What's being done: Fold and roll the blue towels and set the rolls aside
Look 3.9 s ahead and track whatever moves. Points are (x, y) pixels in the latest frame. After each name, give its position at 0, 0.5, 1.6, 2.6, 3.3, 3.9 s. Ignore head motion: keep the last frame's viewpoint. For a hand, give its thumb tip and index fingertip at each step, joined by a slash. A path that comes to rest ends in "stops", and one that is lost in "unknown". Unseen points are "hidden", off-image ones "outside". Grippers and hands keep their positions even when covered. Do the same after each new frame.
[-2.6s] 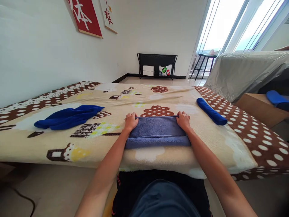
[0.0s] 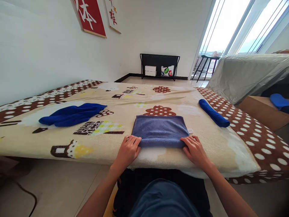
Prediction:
left hand: (136, 145)/(143, 141) (155, 146)/(162, 140) (150, 135)/(148, 130) (146, 127)/(144, 122) (152, 126)/(150, 120) (143, 125)/(142, 121)
right hand: (186, 145)/(179, 142) (169, 147)/(160, 141) (172, 134)/(172, 130) (172, 127)/(173, 122) (167, 126)/(168, 119) (179, 123)/(180, 118)

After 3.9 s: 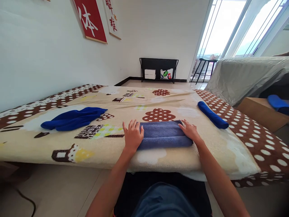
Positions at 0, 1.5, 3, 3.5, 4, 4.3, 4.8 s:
grey-blue towel with lettering: (163, 134) (158, 138) (158, 138) (159, 142) (158, 141) stops
left hand: (143, 128)/(141, 124) (154, 148)/(153, 137) (130, 151)/(138, 142) (132, 143)/(137, 140) (155, 148)/(157, 136) (141, 147)/(142, 137) (159, 146)/(160, 134)
right hand: (179, 125)/(179, 120) (169, 143)/(168, 135) (188, 148)/(182, 138) (185, 140)/(181, 140) (165, 147)/(162, 135) (178, 145)/(176, 136) (164, 146)/(162, 134)

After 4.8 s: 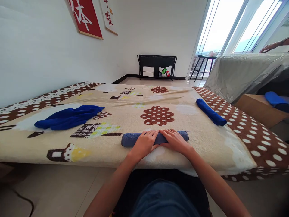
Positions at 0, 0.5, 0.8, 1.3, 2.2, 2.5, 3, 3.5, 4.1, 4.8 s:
grey-blue towel with lettering: (156, 138) (158, 138) (156, 138) (159, 134) (179, 109) (200, 108) (215, 87) (199, 106) (202, 110) (203, 110)
left hand: (157, 144)/(158, 132) (137, 145)/(137, 135) (135, 145)/(136, 136) (137, 144)/(138, 135) (172, 150)/(168, 139) (177, 158)/(173, 135) (177, 158)/(177, 143) (175, 156)/(176, 143) (126, 125)/(126, 122) (86, 122)/(82, 124)
right hand: (163, 144)/(160, 132) (179, 142)/(175, 131) (179, 140)/(176, 131) (184, 133)/(181, 127) (174, 87)/(179, 84) (199, 86)/(206, 80) (226, 62)/(235, 62) (207, 115)/(208, 111) (214, 124)/(216, 117) (218, 126)/(219, 118)

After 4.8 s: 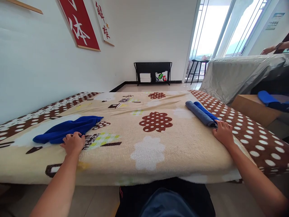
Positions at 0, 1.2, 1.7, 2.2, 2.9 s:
bright blue towel: (68, 129) (72, 130) (144, 134) (150, 143) (156, 154)
left hand: (86, 134)/(82, 136) (89, 132)/(86, 135) (142, 125)/(145, 125) (156, 151)/(162, 152) (147, 159)/(141, 167)
right hand: (216, 128)/(216, 120) (217, 128)/(217, 122) (171, 137)/(167, 131) (159, 162)/(162, 159) (178, 161)/(178, 164)

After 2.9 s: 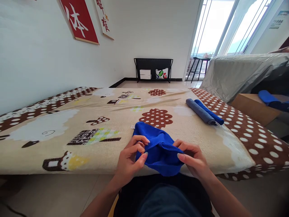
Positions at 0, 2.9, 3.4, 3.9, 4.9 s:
bright blue towel: (158, 149) hidden hidden (148, 104) (150, 124)

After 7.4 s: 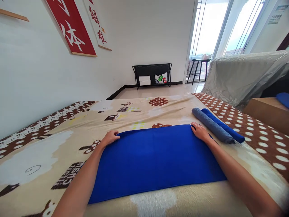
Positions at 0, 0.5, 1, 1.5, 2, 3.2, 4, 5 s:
left hand: (119, 137)/(115, 136) (108, 136)/(106, 136) (131, 135)/(132, 130) (123, 138)/(121, 134) (137, 135)/(136, 128) (115, 138)/(111, 135) (153, 137)/(153, 131) (143, 139)/(142, 133)
right hand: (192, 127)/(190, 124) (192, 127)/(190, 124) (173, 132)/(170, 127) (178, 133)/(177, 128) (171, 131)/(170, 126) (196, 130)/(195, 125) (158, 136)/(157, 130) (174, 137)/(172, 131)

